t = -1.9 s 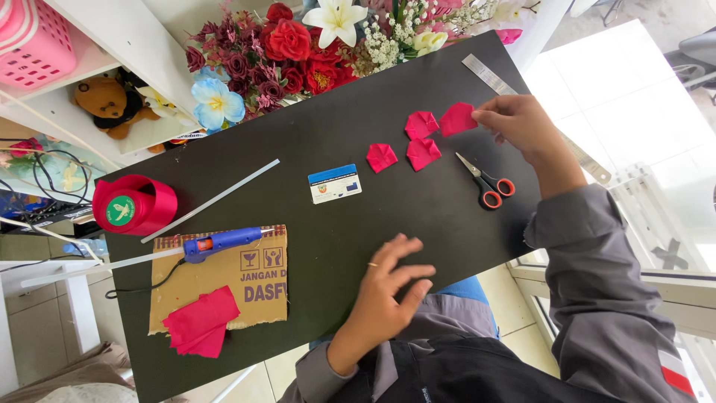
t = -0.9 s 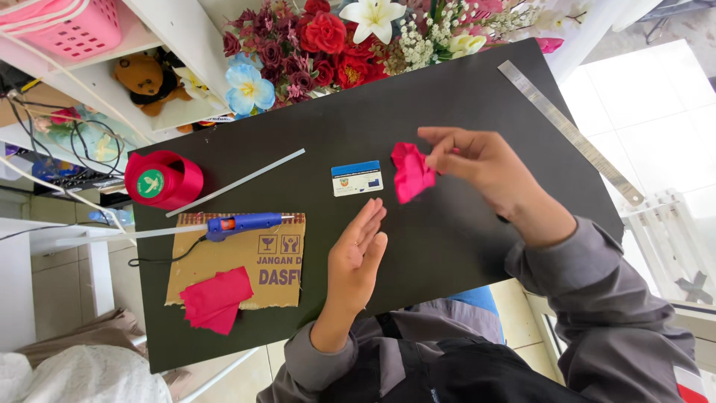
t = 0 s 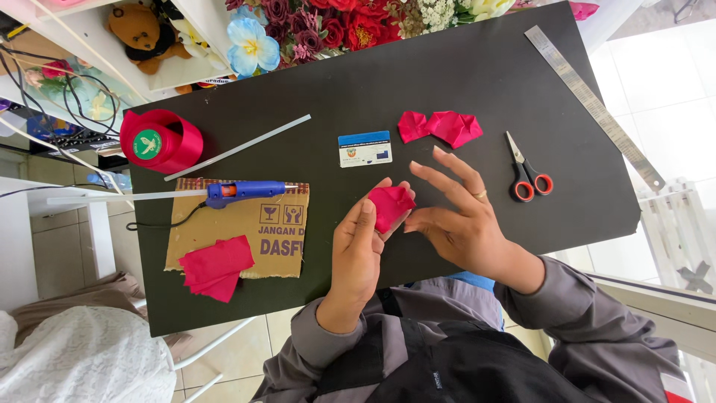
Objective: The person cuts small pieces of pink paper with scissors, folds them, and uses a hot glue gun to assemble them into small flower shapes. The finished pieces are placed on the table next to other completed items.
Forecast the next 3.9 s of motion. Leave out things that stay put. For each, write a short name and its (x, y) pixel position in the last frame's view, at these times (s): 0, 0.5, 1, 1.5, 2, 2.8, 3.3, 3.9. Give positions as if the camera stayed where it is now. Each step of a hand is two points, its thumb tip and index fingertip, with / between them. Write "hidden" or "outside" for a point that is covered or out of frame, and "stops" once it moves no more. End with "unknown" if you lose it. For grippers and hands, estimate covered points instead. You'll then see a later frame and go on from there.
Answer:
folded pink ribbon petal: (390, 207) (355, 201) (337, 198) (473, 228) (502, 213) (461, 101) (464, 92) (464, 92)
folded pink ribbon petal: (445, 125) (445, 125) (439, 167) (509, 224) (503, 223) (450, 116) stops
left hand: (369, 204)/(387, 179) (334, 203)/(355, 176) (314, 201)/(334, 175) (469, 216)/(483, 216) (505, 215)/(512, 212) (470, 93)/(472, 92) (487, 130)/(493, 109) (443, 265)/(448, 257)
right hand: (404, 221)/(410, 222) (450, 198)/(453, 195) (463, 209)/(449, 216) (581, 203)/(567, 209) (628, 219)/(613, 222) (562, 351)/(550, 352) (562, 287)/(545, 291) (518, 196)/(429, 200)

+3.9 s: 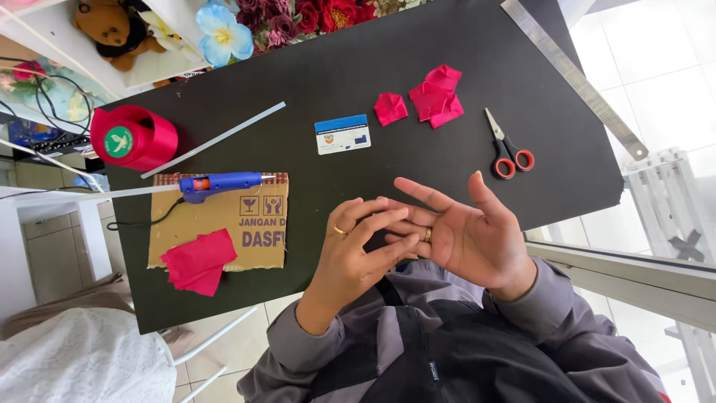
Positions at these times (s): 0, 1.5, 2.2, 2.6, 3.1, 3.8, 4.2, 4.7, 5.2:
rectangular pink ribbon piece: (199, 254) (199, 254) (199, 254) (199, 254) (192, 260) (152, 277) (264, 266) (339, 257) (318, 231)
left hand: (415, 249)/(419, 240) (128, 285)/(122, 286) (166, 269)/(151, 264) (170, 275)/(146, 274) (153, 277)/(151, 275) (111, 306)/(118, 303) (215, 277)/(213, 274) (295, 253)/(293, 261) (283, 236)/(284, 245)
right hand: (484, 175)/(397, 183) (612, 127)/(614, 152) (428, 91)/(437, 87) (430, 121)/(435, 122) (481, 240)/(463, 237) (395, 295)/(386, 303) (339, 321)/(328, 304) (377, 240)/(373, 243) (531, 304)/(528, 314)

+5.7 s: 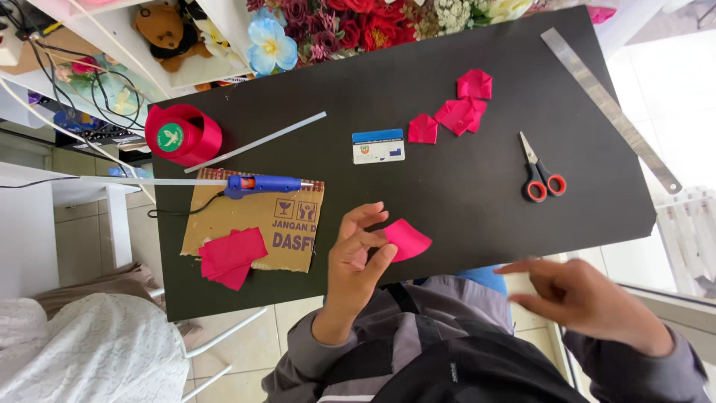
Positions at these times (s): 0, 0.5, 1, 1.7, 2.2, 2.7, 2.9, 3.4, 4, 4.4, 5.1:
rectangular pink ribbon piece: (403, 240) (427, 241) (425, 242) (374, 199) (345, 191) (370, 200) (387, 208) (433, 215) (424, 209) (422, 201) (437, 209)
black and red scissors: (537, 169) (537, 169) (537, 169) (537, 169) (537, 169) (537, 169) (537, 169) (537, 169) (539, 177) (513, 213) (482, 238)
left hand: (392, 248)/(392, 249) (324, 226)/(333, 227) (276, 246)/(240, 237) (315, 228)/(278, 221) (287, 209)/(206, 202) (365, 225)/(351, 198) (373, 209)/(382, 207) (399, 212)/(411, 193) (435, 209)/(420, 203) (442, 205)/(419, 196) (456, 214)/(433, 200)
right hand: (507, 310)/(491, 274) (435, 239)/(432, 235) (428, 226)/(424, 240) (372, 189)/(370, 190) (335, 177)/(335, 183) (383, 193)/(371, 199) (411, 200)/(401, 201) (459, 212)/(460, 211) (546, 202)/(560, 191) (511, 237)/(510, 212) (471, 264)/(478, 231)

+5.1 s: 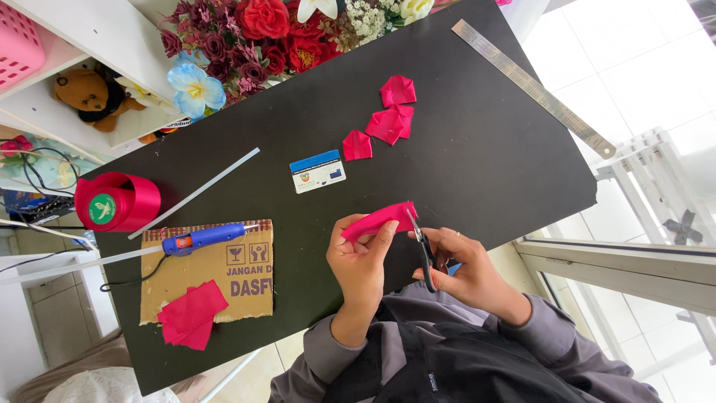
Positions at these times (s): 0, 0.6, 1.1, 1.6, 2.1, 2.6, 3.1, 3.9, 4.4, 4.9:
rectangular pink ribbon piece: (380, 221) (383, 223) (389, 231) (383, 229) (388, 229) (391, 224) (397, 226) (402, 228) (411, 222) (421, 240)
black and red scissors: (422, 245) (424, 253) (422, 266) (426, 258) (426, 258) (428, 253) (433, 253) (438, 251) (446, 244) (459, 204)
left hand: (392, 227)/(368, 216) (392, 225)/(372, 213) (398, 228)/(377, 220) (397, 227)/(371, 226) (404, 228)/(372, 223) (407, 230)/(373, 219) (414, 234)/(379, 218) (419, 235)/(386, 217) (411, 226)/(389, 217) (417, 239)/(407, 220)
right hand: (413, 275)/(416, 240) (415, 283)/(412, 253) (411, 297)/(405, 263) (410, 285)/(414, 254) (412, 275)/(415, 254) (416, 267)/(421, 253) (421, 266)/(427, 253) (421, 267)/(429, 253) (430, 248)/(436, 243) (432, 234)/(435, 205)

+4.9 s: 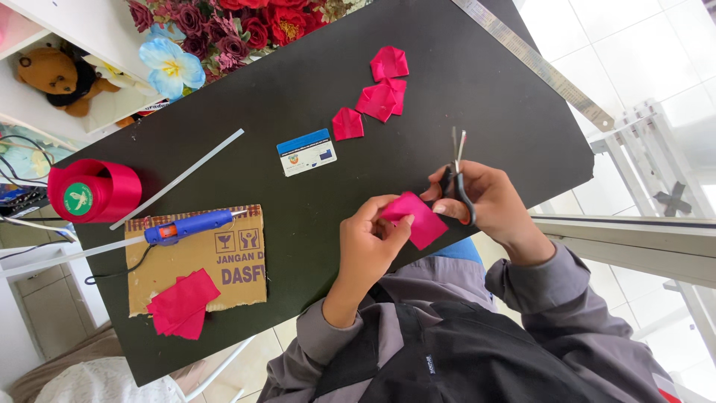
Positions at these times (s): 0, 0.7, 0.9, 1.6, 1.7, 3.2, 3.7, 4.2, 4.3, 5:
rectangular pink ribbon piece: (415, 218) (392, 217) (373, 219) (369, 222) (369, 221) (311, 222) (305, 211) (265, 214) (263, 211) (271, 237)
black and red scissors: (455, 179) (440, 193) (437, 222) (427, 229) (426, 226) (495, 130) stops
left hand: (412, 218)/(400, 198) (398, 215)/(387, 197) (384, 217)/(366, 192) (382, 221)/(361, 197) (381, 220)/(360, 197) (297, 213)/(299, 206) (283, 237)/(283, 226) (198, 289)/(189, 289) (199, 288)/(190, 290) (258, 262)/(241, 242)
right hand: (427, 211)/(430, 181) (409, 221)/(417, 197) (422, 249)/(427, 216) (418, 254)/(416, 233) (418, 247)/(416, 230) (388, 286)/(369, 284) (316, 207)/(319, 206) (269, 198)/(274, 206) (268, 197)/(274, 205) (276, 217)/(282, 229)

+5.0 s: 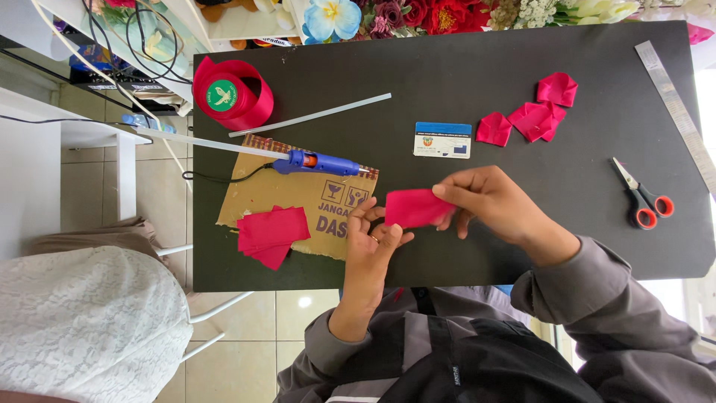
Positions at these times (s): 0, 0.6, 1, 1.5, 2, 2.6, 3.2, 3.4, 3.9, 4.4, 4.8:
rectangular pink ribbon piece: (418, 207) (436, 230) (409, 181) (391, 181) (392, 183) (394, 185) (436, 229) (444, 230) (477, 243) (468, 227) (457, 197)
left hand: (399, 226)/(376, 200) (409, 236)/(411, 236) (404, 247)/(410, 244) (405, 244)/(410, 242) (403, 243)/(408, 241) (405, 243)/(409, 241) (409, 234)/(421, 220) (426, 222)/(443, 222) (449, 232)/(459, 227) (436, 224)/(448, 216) (435, 222)/(436, 201)
right hand: (436, 191)/(430, 204) (437, 218)/(430, 214) (409, 168)/(404, 175) (388, 172)/(384, 176) (389, 175)/(384, 177) (390, 177)/(383, 175) (445, 219)/(437, 215) (462, 227)/(459, 214) (482, 227)/(472, 219) (479, 220)/(475, 202) (452, 202)/(455, 199)

